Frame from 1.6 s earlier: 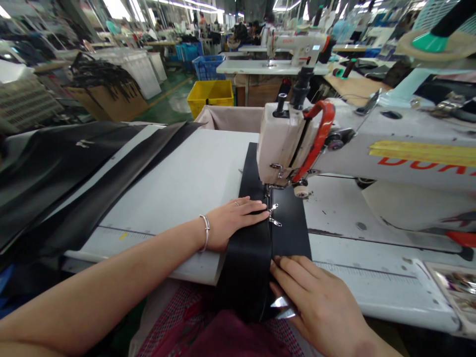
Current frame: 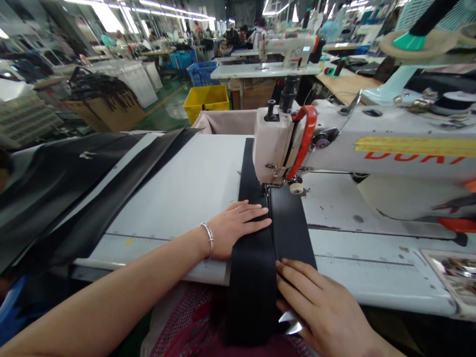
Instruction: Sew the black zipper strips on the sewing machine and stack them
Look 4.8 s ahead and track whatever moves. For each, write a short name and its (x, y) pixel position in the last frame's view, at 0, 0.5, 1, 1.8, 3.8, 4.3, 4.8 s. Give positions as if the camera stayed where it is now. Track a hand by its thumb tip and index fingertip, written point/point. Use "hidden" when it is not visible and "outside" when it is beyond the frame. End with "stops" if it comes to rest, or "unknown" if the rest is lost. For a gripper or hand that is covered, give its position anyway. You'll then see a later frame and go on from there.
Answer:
wide black zipper panel: (269, 228) (270, 218) (268, 199) (253, 185) (248, 165) stops
metal thread snips: (291, 322) (290, 324) (287, 297) (283, 245) outside outside (333, 337)
left hand: (247, 251)/(272, 223) (241, 249)/(272, 223) (239, 253)/(272, 223) (256, 233)/(267, 222) unknown
right hand: (289, 302)/(271, 281) (281, 319)/(273, 281) (295, 274)/(272, 265) (281, 234)/(272, 224) outside unknown

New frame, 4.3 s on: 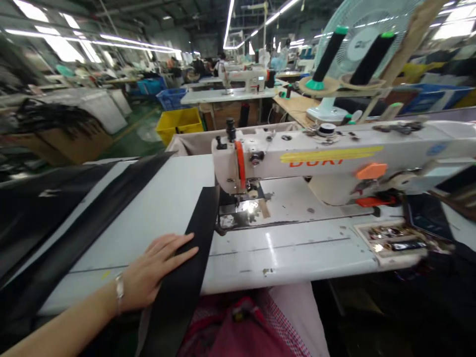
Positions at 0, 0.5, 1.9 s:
black leather strip: (186, 273) (186, 280) (220, 268)
black zipper tape: hidden (279, 256) (247, 254)
metal thread snips: (402, 328) (295, 308) (254, 230)
left hand: (170, 274)/(196, 251) (206, 221)/(216, 210) (230, 239)/(243, 221)

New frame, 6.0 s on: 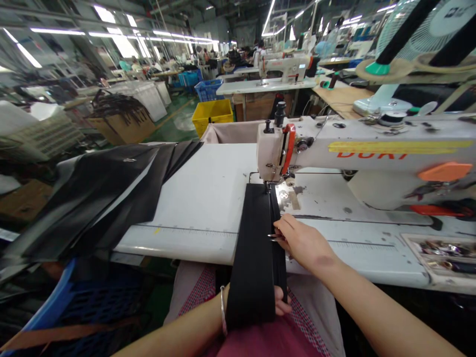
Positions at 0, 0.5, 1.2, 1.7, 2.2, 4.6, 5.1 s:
black leather strip: (254, 253) (253, 256) (253, 250) (259, 247) (260, 238) (255, 240) (259, 231)
black zipper tape: (278, 253) (275, 241) (276, 250) (276, 242) (277, 232) (277, 245) (276, 235)
metal thread snips: (274, 237) (284, 271) (294, 321) (285, 318) hidden hidden (286, 221)
right hand: (283, 236)/(275, 229) (287, 265)/(279, 264) (293, 297)/(274, 283) (293, 306)/(277, 299) (294, 291)/(275, 281) (279, 205)/(283, 206) (288, 224)/(280, 214)

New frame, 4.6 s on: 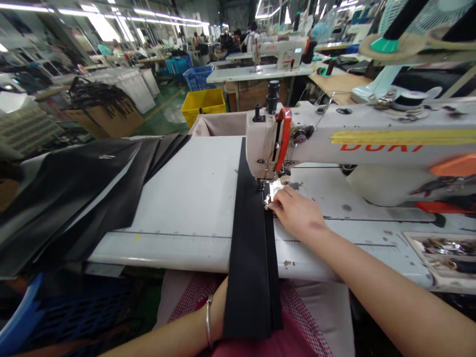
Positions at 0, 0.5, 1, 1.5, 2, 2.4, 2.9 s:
black leather strip: (248, 243) (251, 234) (248, 228) (247, 205) (246, 187) (243, 175) (242, 168)
black zipper tape: (271, 248) (270, 238) (269, 224) (268, 210) (266, 202) (265, 194) (264, 187)
metal thread snips: hidden (281, 221) (280, 287) (279, 279) (277, 264) (276, 238) hidden
right hand: (274, 204)/(277, 205) (284, 225)/(274, 214) (287, 271)/(266, 256) (287, 263)/(268, 256) (282, 249)/(266, 243) (278, 231)/(266, 225) (272, 206)/(266, 202)

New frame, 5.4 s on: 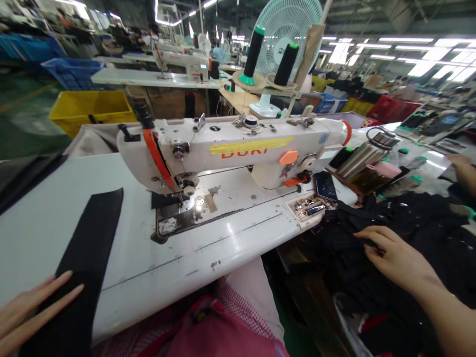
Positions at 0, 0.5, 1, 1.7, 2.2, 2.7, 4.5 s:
black leather strip: (162, 200) (162, 200) (162, 200) (162, 200) (162, 200) (162, 200) (150, 167)
black leather strip: hidden (96, 314) (115, 301) (184, 271) (177, 272) (177, 272) (175, 263)
black zipper tape: hidden hidden hidden (209, 265) (206, 266) (206, 266) (203, 252)

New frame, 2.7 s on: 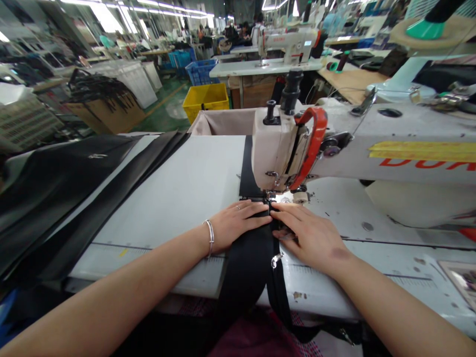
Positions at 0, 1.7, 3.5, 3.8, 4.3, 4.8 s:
black leather strip: (248, 169) (249, 153) (165, 193) stops
black leather strip: (247, 266) (247, 255) (249, 282) (251, 276) (253, 271) (254, 262)
black zipper tape: (277, 278) (276, 260) (275, 267) (275, 268) (276, 257) (276, 254)
left hand: (249, 234)/(270, 221) (262, 171)/(252, 163) (241, 292)/(247, 267) (233, 304)/(273, 269) (237, 301)/(275, 259) (243, 288)/(275, 250)
right hand: (283, 232)/(273, 216) (275, 192)/(277, 192) outside/(270, 340) outside outside/(275, 348) outside/(277, 335)

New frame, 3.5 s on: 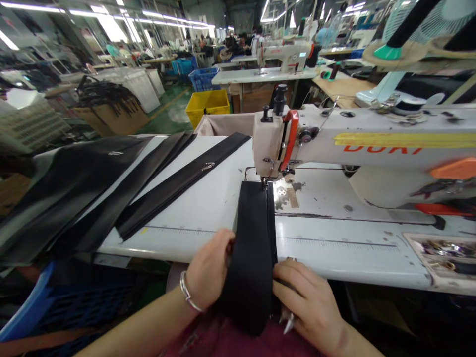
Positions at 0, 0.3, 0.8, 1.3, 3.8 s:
black leather strip: (250, 256) (252, 251) (253, 248) (254, 241) (249, 241)
black zipper tape: (272, 243) (272, 243) (273, 236) (273, 233) (272, 247)
metal thread snips: (289, 321) (285, 317) (277, 309) hidden hidden
left hand: (244, 255)/(249, 237) (237, 266)/(270, 237) (241, 264)/(271, 232) (245, 255)/(272, 225) (269, 295)/(268, 291)
right hand: (282, 294)/(267, 285) (286, 316)/(267, 304) (290, 303)/(270, 289) (289, 295)/(272, 282) (276, 186)/(279, 186)

